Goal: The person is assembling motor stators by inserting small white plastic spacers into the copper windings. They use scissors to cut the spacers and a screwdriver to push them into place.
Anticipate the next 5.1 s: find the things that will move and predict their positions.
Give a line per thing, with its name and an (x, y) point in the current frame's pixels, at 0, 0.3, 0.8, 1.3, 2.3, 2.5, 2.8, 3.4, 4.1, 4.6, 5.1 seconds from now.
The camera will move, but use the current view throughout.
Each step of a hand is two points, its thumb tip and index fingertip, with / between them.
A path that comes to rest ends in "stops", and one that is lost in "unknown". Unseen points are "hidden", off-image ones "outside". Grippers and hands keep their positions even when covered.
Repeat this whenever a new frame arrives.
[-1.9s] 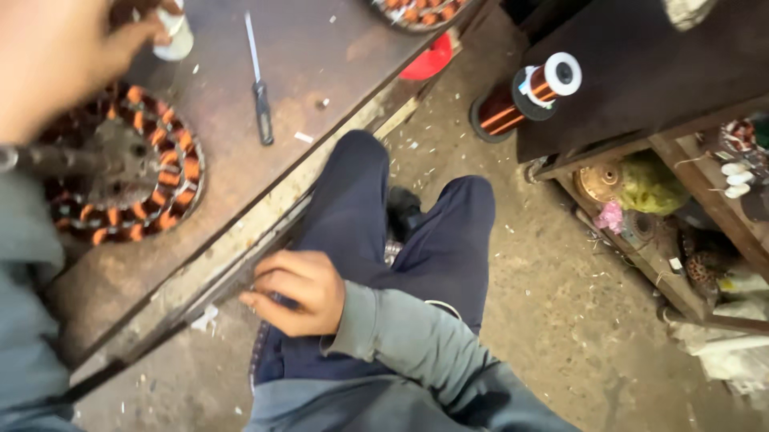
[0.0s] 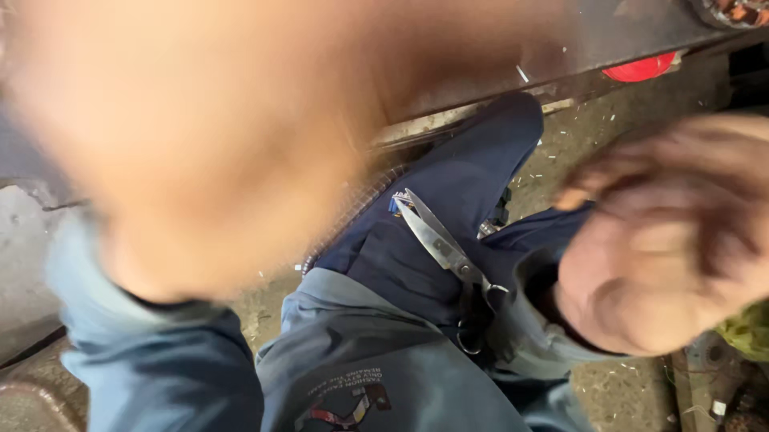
thin white insulating sleeve: hidden hidden (590, 132) (543, 128) (527, 128) (528, 129) (527, 127) (523, 125) (518, 125) (507, 127) (522, 124)
left hand: (419, 131)/(448, 98) (433, 181)/(420, 136) (402, 128)/(403, 104) (460, 146)/(456, 121) (458, 149)/(459, 123) (457, 148)/(458, 124) (457, 151)/(457, 127) (454, 146)/(450, 124) (450, 146)/(447, 125) (449, 145)/(446, 123) (457, 163)/(454, 147)
right hand: (652, 223)/(649, 181) (458, 196)/(471, 176) (613, 130)/(625, 137) (564, 127)/(581, 128) (538, 119)/(566, 132) (538, 118)/(567, 129) (539, 116)/(566, 125) (530, 118)/(563, 127) (525, 117)/(560, 131) (515, 117)/(553, 132) (531, 115)/(560, 114)

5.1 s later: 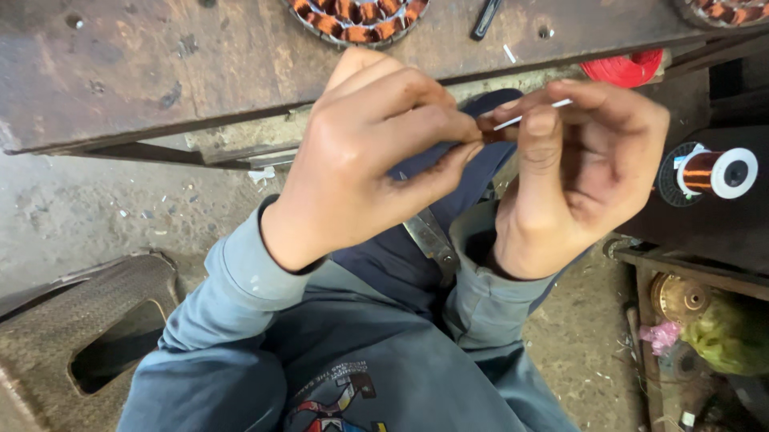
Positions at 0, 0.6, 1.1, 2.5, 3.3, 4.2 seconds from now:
thin white insulating sleeve: (532, 114) (520, 118) (521, 114) (511, 114) (518, 122) (480, 111)
left hand: (465, 152)/(464, 134) (455, 147)/(454, 137) (453, 146)/(453, 138) (464, 145)/(453, 120) (444, 129)/(442, 113) (438, 122)/(442, 87)
right hand: (543, 105)/(570, 106) (536, 110)/(563, 113) (533, 106)/(565, 109) (483, 112)/(553, 105) (496, 112)/(577, 117) (461, 110)/(538, 85)

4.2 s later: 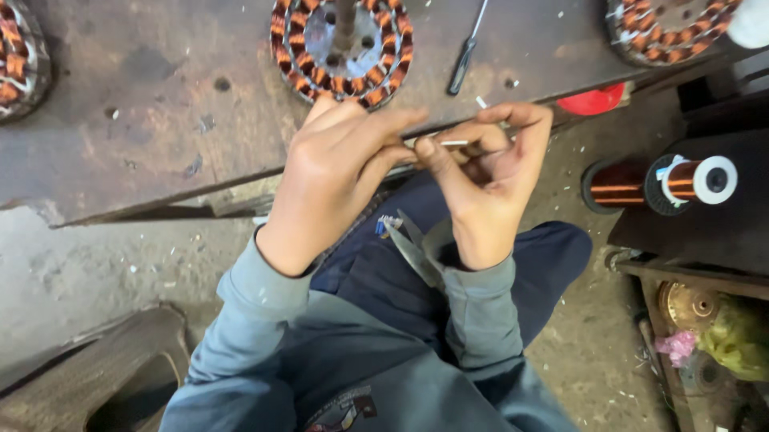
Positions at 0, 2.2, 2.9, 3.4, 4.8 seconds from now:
metal scissors: (418, 258) (418, 258) (418, 258) (418, 258) (448, 282)
thin white insulating sleeve: (440, 144) (374, 133) stops
left hand: (407, 154)/(407, 128) (314, 141)/(299, 129) (220, 109)/(219, 89) (229, 96)/(218, 78) (430, 208)/(434, 194)

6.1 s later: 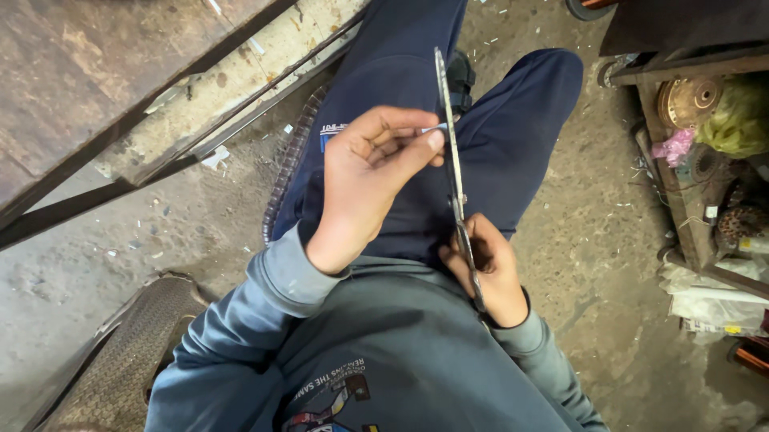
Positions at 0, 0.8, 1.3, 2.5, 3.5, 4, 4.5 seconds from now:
metal scissors: (457, 192) (440, 205) (409, 206) stops
thin white insulating sleeve: (215, 6) (215, 6) (215, 6) (215, 6) (215, 6) (194, 22) (227, 25)
small white insulation piece: (436, 127) (405, 116) (427, 167) hidden (248, 27) (238, 16) (259, 12)
left hand: (433, 144)/(431, 123) (398, 130)/(389, 113) (412, 168)/(424, 141) (328, 203)/(327, 164) (290, 119)/(260, 61) (300, 135)/(277, 88) (305, 142)/(280, 100)
right hand: (441, 253)/(460, 247) (449, 252)/(469, 246) (418, 174)/(430, 151) (390, 172)/(373, 174) (257, 63)/(271, 34) (245, 31)/(250, 19) (266, 20)/(283, 33)

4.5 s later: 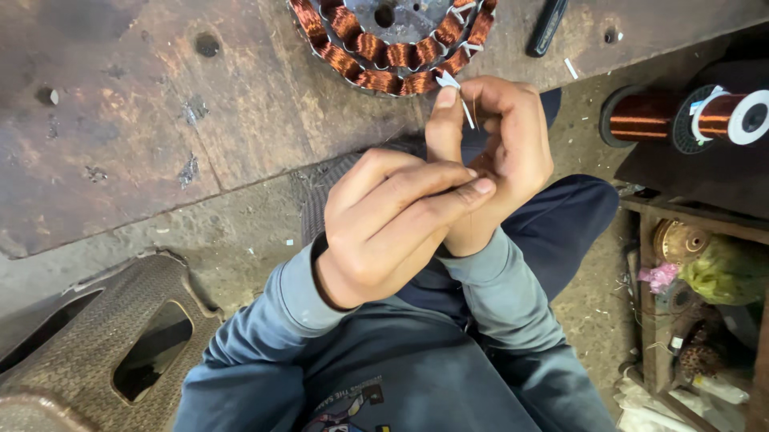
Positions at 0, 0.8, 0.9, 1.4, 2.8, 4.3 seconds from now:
thin white insulating sleeve: (465, 110) (457, 106) (464, 106) (537, 158) hidden hidden
copper-wound stator with shaft: (394, 19) (394, 19) (394, 19) (443, 60) (430, 61) hidden
left hand: (460, 207)/(479, 179) (446, 188)/(453, 168) (428, 154)/(431, 133) (465, 105)/(459, 87) (443, 100)/(437, 67) unknown
right hand: (450, 89)/(462, 104) (447, 102)/(459, 95) (450, 103)/(462, 92) (470, 107)/(488, 107) (461, 105)/(484, 110) (464, 100)/(481, 84)

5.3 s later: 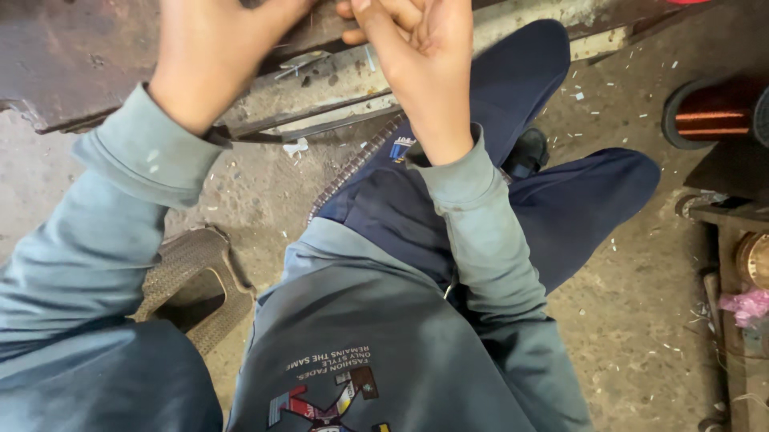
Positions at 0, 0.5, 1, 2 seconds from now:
black-handled screwdriver: outside outside outside (564, 3)
right hand: (363, 1)/outside (378, 9)/outside outside outside

